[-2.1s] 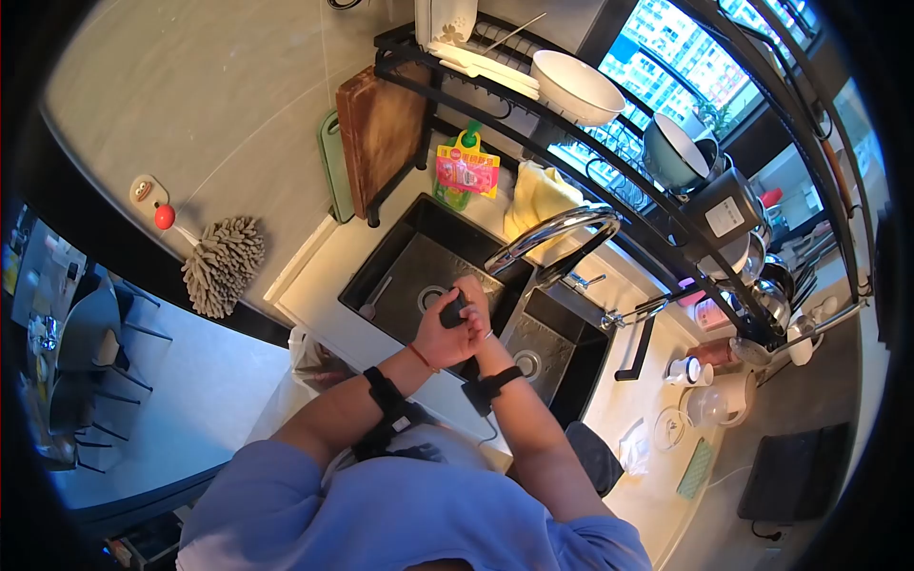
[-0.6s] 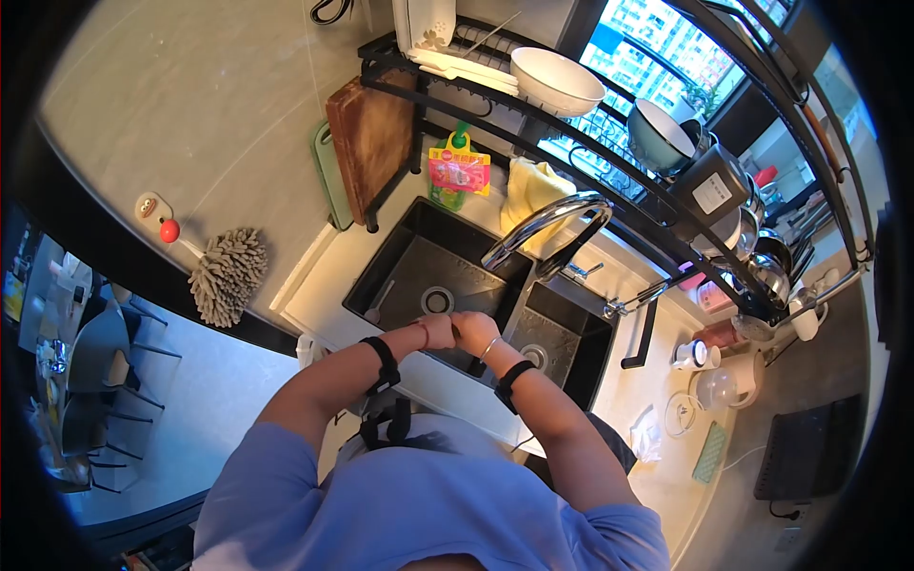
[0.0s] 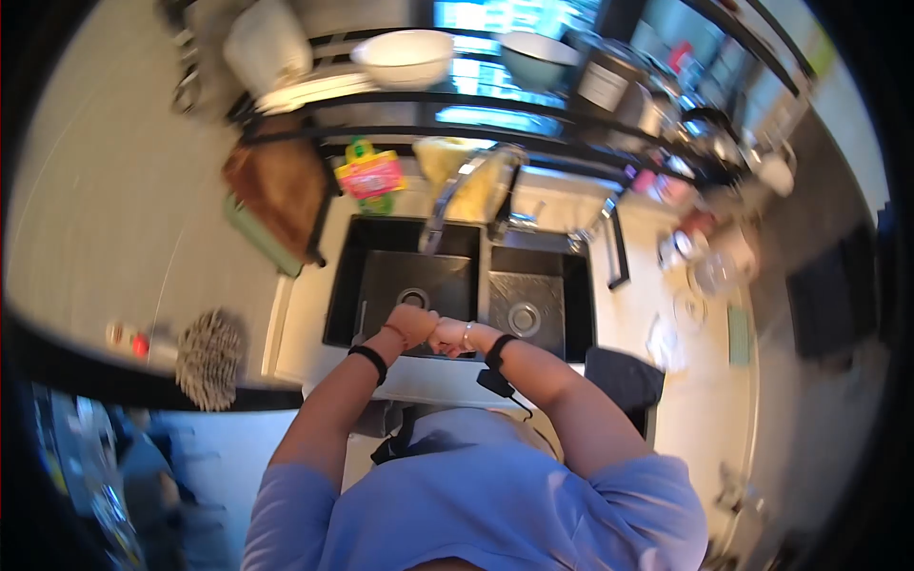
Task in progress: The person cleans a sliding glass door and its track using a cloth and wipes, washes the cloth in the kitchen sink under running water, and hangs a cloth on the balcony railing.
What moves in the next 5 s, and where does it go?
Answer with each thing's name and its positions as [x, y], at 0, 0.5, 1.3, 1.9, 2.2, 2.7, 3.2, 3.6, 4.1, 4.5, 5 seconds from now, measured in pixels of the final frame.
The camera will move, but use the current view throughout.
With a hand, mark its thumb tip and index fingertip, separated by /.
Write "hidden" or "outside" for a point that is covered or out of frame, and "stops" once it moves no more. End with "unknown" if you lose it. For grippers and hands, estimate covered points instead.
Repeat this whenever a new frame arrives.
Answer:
small gray cloth: hidden [394, 311] [436, 384] [302, 537] [301, 543] [221, 486] [170, 434] [144, 400] [148, 287] [119, 218] [126, 165]
black towel: [623, 378] [623, 378] [622, 392] [247, 551] [202, 540] [108, 485] [84, 395] [131, 341] [143, 247] [152, 210] [169, 206]
sliding glass door: hidden hidden hidden [88, 210] [88, 210] [88, 210] [88, 210] [88, 210] [88, 210] [88, 210] [126, 123]
left hand: [432, 328]/[427, 327] [401, 322]/[389, 320] [442, 406]/[426, 393] [310, 547]/[299, 539] [310, 553]/[299, 549] [284, 557]/[284, 555] [213, 505]/[216, 507] [149, 410]/[149, 412] [151, 286]/[152, 289] [126, 210]/[124, 215] [128, 155]/[125, 157]
right hand: [432, 351]/[438, 341] [537, 353]/[542, 328] [617, 374]/[604, 368] [278, 513]/[241, 505] [202, 517]/[195, 510] [122, 485]/[118, 482] [100, 397]/[94, 383] [144, 348]/[141, 335] [158, 239]/[159, 238] [166, 210]/[165, 215] [184, 202]/[185, 203]

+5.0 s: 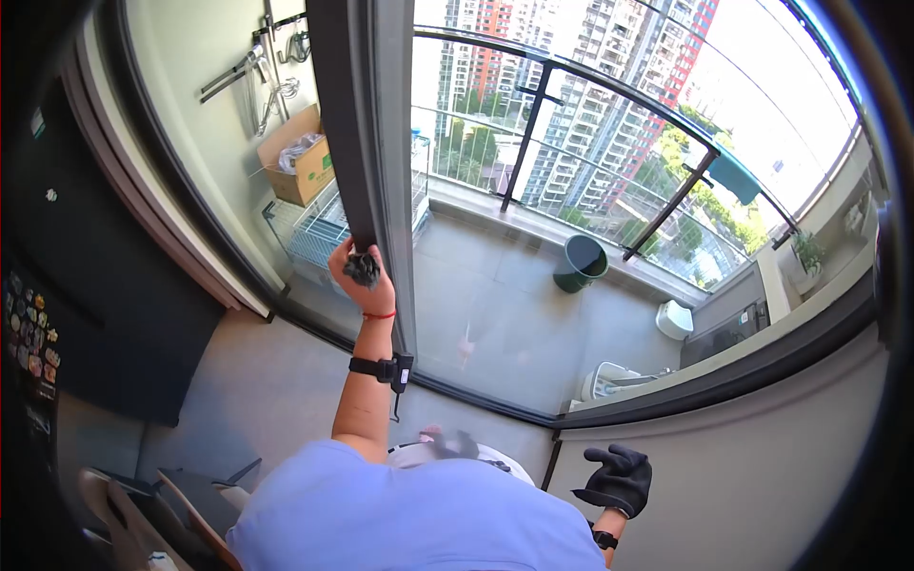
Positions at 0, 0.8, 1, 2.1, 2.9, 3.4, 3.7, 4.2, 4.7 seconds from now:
small gray cloth: [361, 268] [321, 266] [304, 261] [466, 309] [610, 343] [562, 316] [531, 303] [586, 249] [590, 220]
black towel: [617, 480] [630, 452] [623, 455] [637, 447] [640, 437] [683, 383] [673, 346] [648, 288] [635, 256]
sliding glass door: [554, 250] [608, 204] [625, 198] [593, 219] [431, 151] [458, 187] [449, 163] [205, 256] [205, 256]
left hand: [374, 245]/[356, 239] [326, 240]/[325, 239] [310, 235]/[308, 234] [465, 333]/[440, 217] [621, 338]/[630, 296] [573, 290]/[559, 249] [538, 276]/[517, 239] [603, 265]/[595, 258] [599, 238]/[598, 230]
right hand: [615, 461]/[603, 455] [622, 439]/[614, 434] [617, 441]/[609, 436] [635, 431]/[627, 430] [640, 433]/[644, 435] [669, 385]/[673, 384] [660, 364]/[667, 358] [653, 295]/[644, 280] [670, 264]/[652, 247]

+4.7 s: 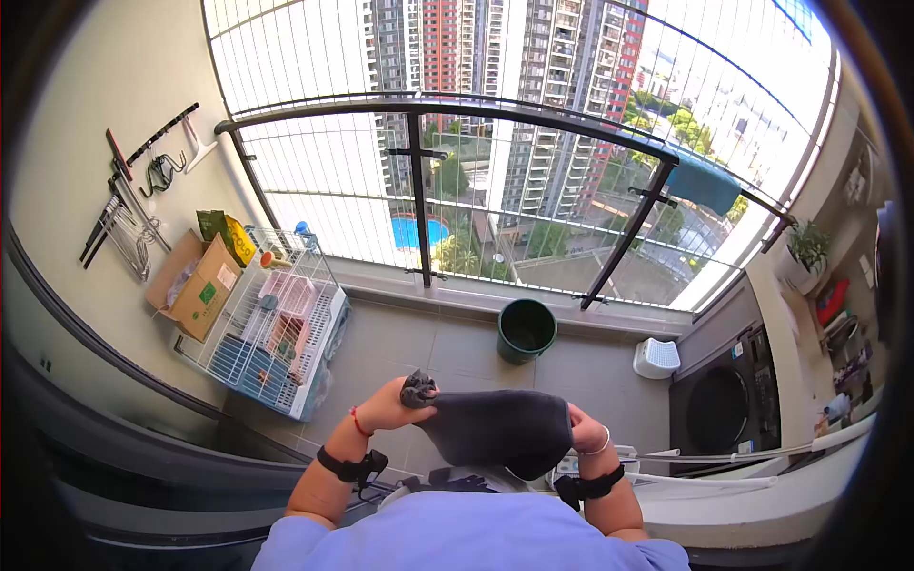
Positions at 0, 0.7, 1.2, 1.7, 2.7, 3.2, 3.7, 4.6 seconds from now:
small gray cloth: [417, 390] [438, 269] [449, 21] [446, 63] [452, 56] [439, 143] [502, 161] [503, 175]
black towel: [497, 430] [503, 293] [506, 76] [502, 103] [505, 100] [495, 128] stops
left hand: [433, 415]/[430, 403] [434, 275]/[436, 268] [451, 29]/[447, 24] [455, 72]/[452, 71] [459, 65]/[453, 60] [443, 150]/[440, 144] [511, 171]/[506, 163] [447, 163]/[451, 166]
right hand: [557, 439]/[530, 410] [548, 238]/[541, 234] [564, 41]/[560, 37] [543, 81]/[542, 80] [553, 73]/[550, 72] [540, 159]/[535, 154] [510, 161]/[508, 150] [557, 183]/[555, 182]

